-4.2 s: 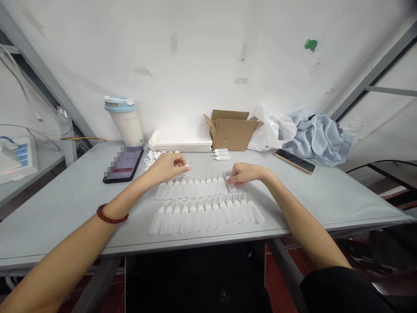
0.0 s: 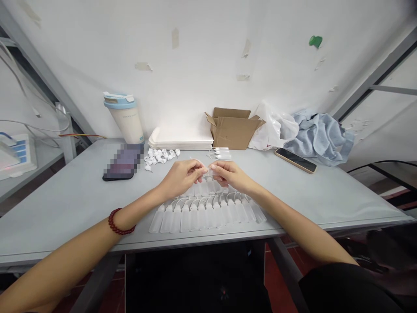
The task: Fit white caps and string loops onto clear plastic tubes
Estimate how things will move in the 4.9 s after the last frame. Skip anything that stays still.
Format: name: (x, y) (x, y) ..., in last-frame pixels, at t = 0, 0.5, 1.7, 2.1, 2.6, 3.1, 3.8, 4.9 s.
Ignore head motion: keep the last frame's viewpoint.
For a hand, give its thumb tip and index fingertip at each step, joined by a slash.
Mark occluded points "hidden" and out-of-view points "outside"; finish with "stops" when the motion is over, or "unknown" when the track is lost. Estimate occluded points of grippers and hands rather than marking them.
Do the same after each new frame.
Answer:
right hand: (210, 166)/(214, 175) (212, 163)/(213, 168) (209, 172)/(208, 168) (213, 166)/(214, 171) (216, 160)/(216, 167) (213, 166)/(213, 166) (218, 158)/(216, 165) (214, 160)/(213, 168)

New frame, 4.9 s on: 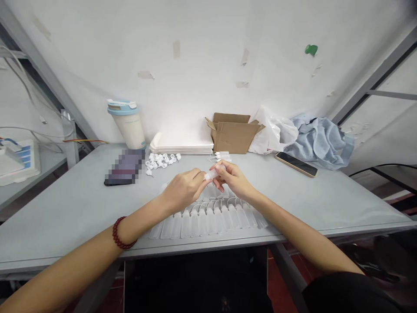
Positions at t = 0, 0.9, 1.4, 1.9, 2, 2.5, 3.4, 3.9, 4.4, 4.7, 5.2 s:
left hand: (211, 180)/(205, 186) (211, 180)/(199, 193) (211, 174)/(207, 190) (208, 181)/(203, 185) (209, 181)/(204, 184) (211, 174)/(208, 190) (210, 184)/(199, 193) (211, 174)/(206, 189) (208, 171)/(204, 185) (210, 176)/(204, 191) (202, 171)/(196, 181)
right hand: (214, 165)/(214, 172) (213, 168)/(212, 175) (215, 167)/(211, 173) (213, 166)/(217, 178) (213, 165)/(217, 178) (214, 167)/(212, 175) (211, 168)/(221, 181) (214, 163)/(217, 177) (212, 170)/(209, 177) (214, 167)/(224, 181) (214, 164)/(223, 176)

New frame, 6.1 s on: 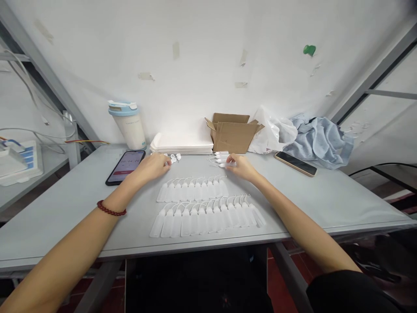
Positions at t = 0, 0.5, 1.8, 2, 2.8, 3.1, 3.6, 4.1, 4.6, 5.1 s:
clear plastic tube with string loop: (223, 188) (223, 188) (226, 184) (226, 182) (214, 173) (215, 176) (217, 182) (214, 179) (214, 176) (212, 175)
small white cap: hidden (170, 165) (171, 171) (172, 171) (201, 170) (204, 171) (208, 180) (207, 178) (207, 174) (206, 173)
left hand: (167, 167)/(169, 167) (170, 169)/(170, 171) (168, 173)/(171, 173) (170, 172)/(171, 173) (201, 174)/(201, 174) (205, 175)/(206, 176) (209, 181)/(209, 187) (208, 174)/(197, 189) (209, 172)/(203, 187) (209, 175)/(210, 179)
right hand: (227, 167)/(227, 164) (225, 164)/(224, 164) (223, 187)/(236, 190) (225, 184)/(235, 188) (216, 180)/(216, 185) (219, 183)/(212, 187) (219, 186)/(215, 193) (214, 183)/(213, 178) (210, 175)/(213, 177) (212, 168)/(215, 177)

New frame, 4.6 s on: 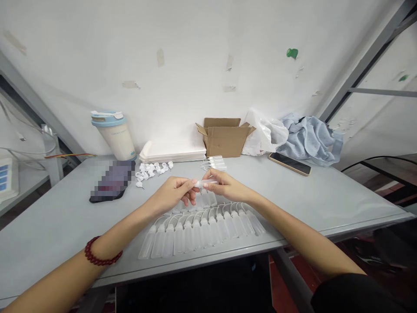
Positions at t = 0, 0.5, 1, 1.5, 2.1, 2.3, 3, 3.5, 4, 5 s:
left hand: (201, 181)/(195, 197) (201, 184)/(203, 188) (202, 183)/(199, 191) (202, 183)/(202, 190) (200, 187)/(200, 193) (202, 182)/(200, 198) (201, 183)/(197, 194) (197, 177)/(197, 190) (200, 189)/(199, 191) (200, 189)/(196, 198)
right hand: (202, 185)/(206, 186) (204, 177)/(208, 185) (203, 178)/(206, 185) (204, 174)/(214, 183) (203, 174)/(212, 183) (203, 174)/(212, 183) (205, 175)/(206, 179) (203, 179)/(201, 178) (206, 172)/(219, 183) (204, 175)/(213, 185)

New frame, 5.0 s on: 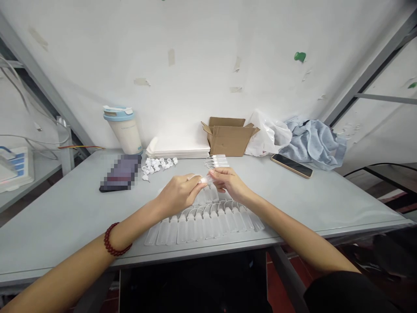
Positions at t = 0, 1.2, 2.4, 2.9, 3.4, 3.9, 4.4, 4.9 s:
clear plastic tube with string loop: (210, 179) (208, 180) (224, 170) (225, 169) (221, 170) (221, 170) (221, 170) hidden
small white cap: (203, 180) (202, 180) (219, 170) (219, 169) (217, 170) (217, 170) (217, 170) hidden
clear plastic tube with string loop: (214, 193) (214, 193) (214, 193) (214, 193) (214, 193) (214, 193) (216, 188) (211, 175)
small white cap: hidden hidden hidden (151, 170) (163, 170) (175, 169) (191, 175) (199, 175)
left hand: (204, 183)/(200, 192) (205, 185)/(197, 188) (174, 160)/(175, 165) (147, 176)/(153, 173) (149, 181)/(152, 183) (173, 171)/(174, 170) (193, 176)/(189, 179) (201, 175)/(199, 176)
right hand: (208, 170)/(217, 181) (207, 171)/(217, 181) (222, 171)/(223, 169) (223, 171)/(224, 167) (215, 178)/(222, 183) (214, 193)/(225, 197) (214, 189)/(226, 193) (209, 181)/(216, 179)

